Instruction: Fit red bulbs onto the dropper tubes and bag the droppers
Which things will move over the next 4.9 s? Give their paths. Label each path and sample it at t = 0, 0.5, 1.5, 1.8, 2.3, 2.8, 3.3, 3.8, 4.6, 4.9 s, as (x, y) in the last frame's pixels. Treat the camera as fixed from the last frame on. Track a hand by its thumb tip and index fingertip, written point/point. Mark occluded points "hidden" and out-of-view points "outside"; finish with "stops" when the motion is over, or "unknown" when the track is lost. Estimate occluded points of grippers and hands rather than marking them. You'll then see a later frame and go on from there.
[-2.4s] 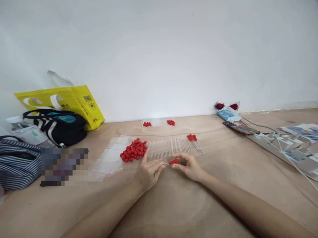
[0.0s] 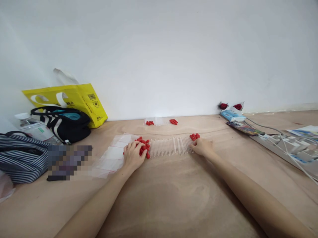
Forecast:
red rubber bulb: hidden (145, 145) (165, 163) (164, 161) (164, 161) (166, 165) (168, 168) (168, 168) (168, 169) (167, 167)
left hand: (145, 150)/(145, 147) (148, 148)/(148, 144) (166, 163)/(168, 164) (164, 161)/(167, 162) (165, 161)/(167, 161) (166, 164)/(170, 167) (168, 168)/(171, 171) (169, 168)/(171, 170) (171, 170)/(171, 173) (170, 169)/(171, 169)
right hand: (191, 145)/(195, 150) (192, 143)/(193, 149) (179, 165)/(177, 165) (179, 161)/(180, 163) (175, 165)/(175, 167) (176, 169)/(174, 170) (177, 167)/(175, 169) (174, 167)/(174, 171) (178, 170)/(176, 170) (178, 168)/(175, 167)

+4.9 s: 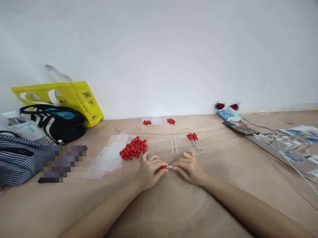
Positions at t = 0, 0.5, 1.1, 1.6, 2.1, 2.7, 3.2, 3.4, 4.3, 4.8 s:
red rubber bulb: (163, 167) (160, 167) (162, 167) (189, 136) (187, 136) hidden hidden hidden hidden hidden
clear glass dropper tube: (171, 167) (171, 167) (171, 167) (193, 143) (191, 143) hidden hidden hidden hidden hidden
left hand: (167, 169)/(168, 169) (164, 167)/(165, 169) (163, 167)/(166, 169) (150, 157)/(151, 153) (148, 158)/(145, 155) (148, 157)/(145, 156) (148, 157)/(146, 154) (148, 157)/(146, 154) (145, 155)/(142, 156) (149, 159)/(151, 159)
right hand: (175, 168)/(172, 167) (176, 168)/(175, 169) (175, 168)/(173, 168) (194, 142)/(195, 146) (192, 144)/(193, 148) (190, 143)/(192, 145) (190, 141)/(193, 143) (192, 140)/(194, 144) (190, 145)/(192, 149) (183, 156)/(184, 158)

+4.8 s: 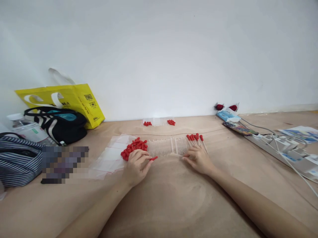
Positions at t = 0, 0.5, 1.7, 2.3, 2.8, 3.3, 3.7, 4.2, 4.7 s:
red rubber bulb: (154, 159) (158, 167) (159, 163) (163, 167) (163, 168) (161, 167) (160, 166) (168, 149) hidden
clear glass dropper tube: (178, 155) (173, 164) (167, 164) (169, 167) (169, 168) (169, 166) (170, 164) (177, 153) hidden
left hand: (150, 159)/(152, 159) (160, 169)/(162, 164) (162, 163)/(163, 164) (163, 168)/(166, 170) (165, 169)/(167, 171) (165, 167)/(166, 168) (164, 167)/(165, 167) (160, 166)/(159, 151) (157, 163)/(158, 160)
right hand: (183, 157)/(185, 158) (177, 167)/(175, 163) (173, 168)/(169, 168) (178, 168)/(169, 167) (172, 168)/(169, 170) (172, 165)/(170, 169) (173, 165)/(169, 164) (182, 154)/(179, 155) (196, 142)/(196, 142)

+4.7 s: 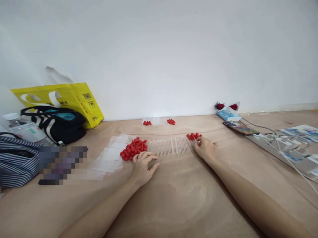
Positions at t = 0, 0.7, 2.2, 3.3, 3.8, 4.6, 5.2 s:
red rubber bulb: hidden hidden (157, 170) (160, 164) (159, 165) (164, 170) (161, 168)
left hand: (157, 164)/(158, 161) (139, 149)/(136, 147) (150, 165)/(164, 167) (162, 166)/(164, 165) (162, 165)/(163, 168) (165, 171)/(166, 174) (164, 169)/(165, 167)
right hand: (197, 142)/(197, 142) (191, 144)/(192, 146) (177, 165)/(177, 166) (175, 166)/(169, 163) (174, 168)/(168, 166) (172, 168)/(169, 172) (175, 167)/(174, 167)

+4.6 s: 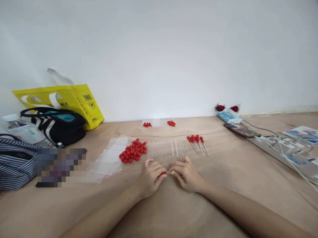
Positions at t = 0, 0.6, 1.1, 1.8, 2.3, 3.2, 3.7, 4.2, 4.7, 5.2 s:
red rubber bulb: (163, 173) (161, 171) (193, 135) hidden hidden hidden hidden hidden hidden hidden
clear glass dropper tube: (169, 173) (170, 171) (196, 143) hidden hidden hidden hidden hidden hidden hidden
clear glass dropper tube: hidden hidden hidden hidden hidden (176, 162) (169, 166) (168, 169) (169, 172) (170, 170)
left hand: (165, 174)/(166, 177) (164, 172)/(165, 170) (157, 169)/(159, 164) (152, 163)/(151, 164) (142, 156)/(140, 153) (156, 172)/(161, 169) (162, 167)/(165, 168) (163, 167)/(164, 169) (164, 173)/(165, 175) (165, 174)/(166, 172)
right hand: (172, 172)/(169, 175) (175, 170)/(174, 170) (197, 143)/(197, 147) (190, 144)/(191, 147) (187, 144)/(188, 146) (181, 165)/(177, 165) (175, 170)/(169, 168) (173, 174)/(168, 174) stops

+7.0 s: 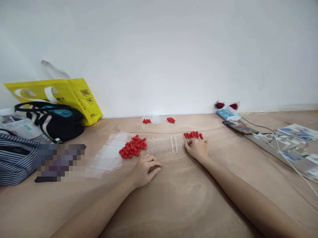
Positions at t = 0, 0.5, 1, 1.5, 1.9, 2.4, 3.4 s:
red rubber bulb: hidden hidden hidden (158, 163) (160, 162) (162, 162) (162, 168)
clear glass dropper tube: hidden hidden (176, 160) (174, 162) (173, 162) (171, 162) (168, 167)
left hand: (159, 168)/(162, 167) (143, 144)/(145, 143) (147, 135)/(147, 137) (155, 164)/(158, 164) (159, 165)/(162, 161) (160, 164)/(164, 163) (163, 169)/(165, 171)
right hand: (187, 143)/(189, 146) (188, 142)/(189, 143) (183, 160)/(185, 162) (182, 163)/(182, 162) (178, 163)/(175, 162) (176, 163)/(176, 166) (174, 168)/(171, 170)

